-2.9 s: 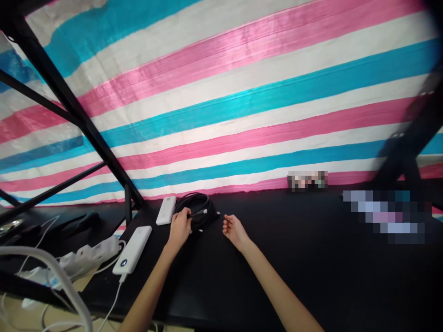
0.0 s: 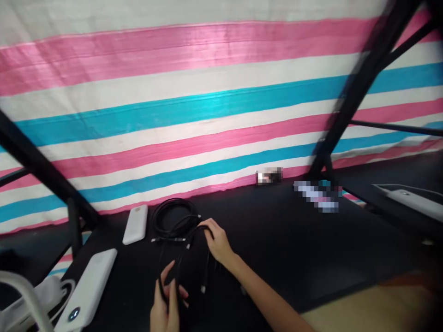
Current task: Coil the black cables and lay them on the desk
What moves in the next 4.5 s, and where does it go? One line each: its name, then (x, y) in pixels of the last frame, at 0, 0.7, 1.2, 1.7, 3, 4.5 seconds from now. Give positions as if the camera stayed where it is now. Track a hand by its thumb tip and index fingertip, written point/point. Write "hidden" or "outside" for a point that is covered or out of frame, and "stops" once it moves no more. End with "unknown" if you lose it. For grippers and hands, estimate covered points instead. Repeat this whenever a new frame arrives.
black cable: (197, 263) (192, 270) (192, 277) (194, 280) (174, 276) (210, 266)
right hand: (206, 229)/(196, 228) (201, 238)/(195, 235) (199, 242)/(194, 237) (200, 242)/(195, 236) (208, 243)/(210, 243) (264, 248)/(258, 237)

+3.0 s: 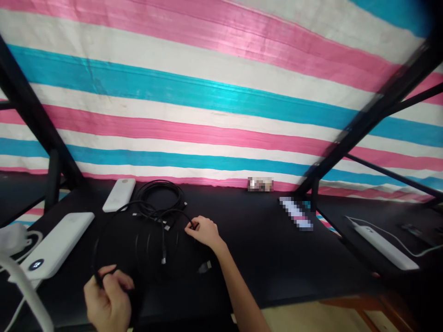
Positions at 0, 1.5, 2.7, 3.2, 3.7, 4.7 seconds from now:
black cable: (149, 251) (186, 249) (254, 290) (245, 278) (229, 282) outside
left hand: (111, 272)/(111, 266) (129, 261)/(131, 277) unknown
right hand: (188, 229)/(190, 230) (240, 244)/(237, 234) (319, 256)/(308, 243) (284, 232)/(282, 219) (277, 293)/(265, 273) outside

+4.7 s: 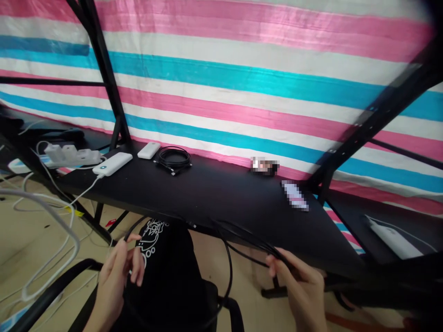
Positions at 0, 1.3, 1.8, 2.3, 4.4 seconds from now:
black cable: (225, 247) (239, 267) (206, 213) (195, 187) (237, 199)
left hand: (130, 243)/(141, 236) (179, 275)/(181, 288) (117, 222)/(132, 209) (90, 187)/(95, 194) (170, 188)/(169, 193)

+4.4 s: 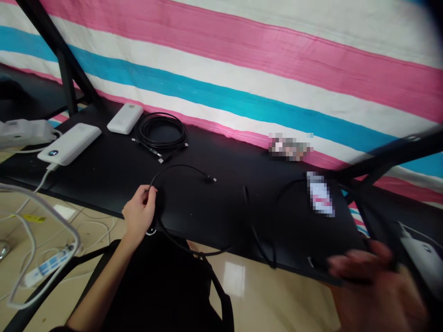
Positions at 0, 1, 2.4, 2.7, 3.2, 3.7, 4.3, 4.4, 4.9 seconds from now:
black cable: (249, 226) (208, 213) (248, 231) (261, 219) (253, 203) (233, 223) (233, 214) (232, 214) (227, 228)
left hand: (153, 189)/(154, 191) (163, 188)/(160, 175) (227, 208)/(207, 231) (226, 197)/(222, 203) (225, 196)/(226, 213) (215, 201)/(209, 213) (213, 192)/(206, 204) (214, 193)/(204, 206) (220, 219)/(209, 218)
right hand: (383, 269)/(360, 242) (202, 257)/(195, 236) (304, 232)/(289, 259) (330, 239)/(306, 258) (303, 218)/(289, 248) (260, 208)/(253, 189) (263, 196)/(243, 192) (261, 195)/(245, 188) (255, 206)/(234, 209)

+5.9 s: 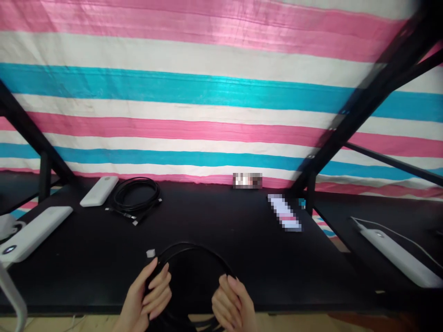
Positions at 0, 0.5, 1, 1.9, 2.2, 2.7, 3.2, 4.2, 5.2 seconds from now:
black cable: (192, 281) (193, 281) (194, 267) (184, 250) (173, 248) (168, 282) (151, 291) (161, 266) (162, 271)
left hand: (158, 259)/(151, 289) (158, 253)/(152, 289) (166, 245)/(159, 274) (167, 253)/(162, 281) (159, 255)/(156, 285) (152, 265)/(148, 293) (141, 266)/(135, 249) (146, 242)/(144, 225) (153, 245)/(160, 228)
right hand: (228, 274)/(237, 303) (231, 271)/(236, 301) (221, 255)/(217, 269) (200, 250)/(199, 251) (188, 253)/(190, 253) (196, 253)/(197, 241) (183, 259)/(176, 259) (183, 242)/(184, 229) (188, 239)/(189, 229)

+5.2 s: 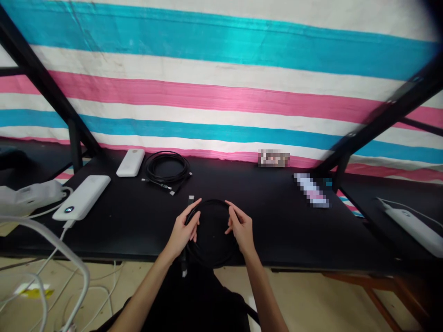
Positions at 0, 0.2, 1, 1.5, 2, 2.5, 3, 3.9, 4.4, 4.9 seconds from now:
black cable: (211, 233) (211, 233) (197, 208) (209, 208) (211, 210) (215, 199) (220, 171) (216, 170) stops
black cable: (167, 169) (167, 169) (167, 169) (167, 169) (167, 169) (167, 169) (167, 169) (166, 167) (162, 154) (161, 172)
left hand: (201, 212)/(200, 198) (201, 214)/(194, 196) (176, 206)/(180, 221) (198, 231)/(199, 246) (194, 238)/(203, 226) (209, 219)/(213, 217) (219, 185)/(221, 182) (181, 179)/(176, 177) (165, 150)/(165, 150) (176, 172)/(177, 176)
right hand: (231, 208)/(226, 200) (228, 210)/(226, 202) (213, 219)/(214, 211) (226, 210)/(224, 201) (231, 209)/(232, 200) (245, 211)/(241, 205) (243, 209)/(237, 208) (240, 208)/(236, 207) (238, 211)/(235, 208) (235, 211)/(233, 210)

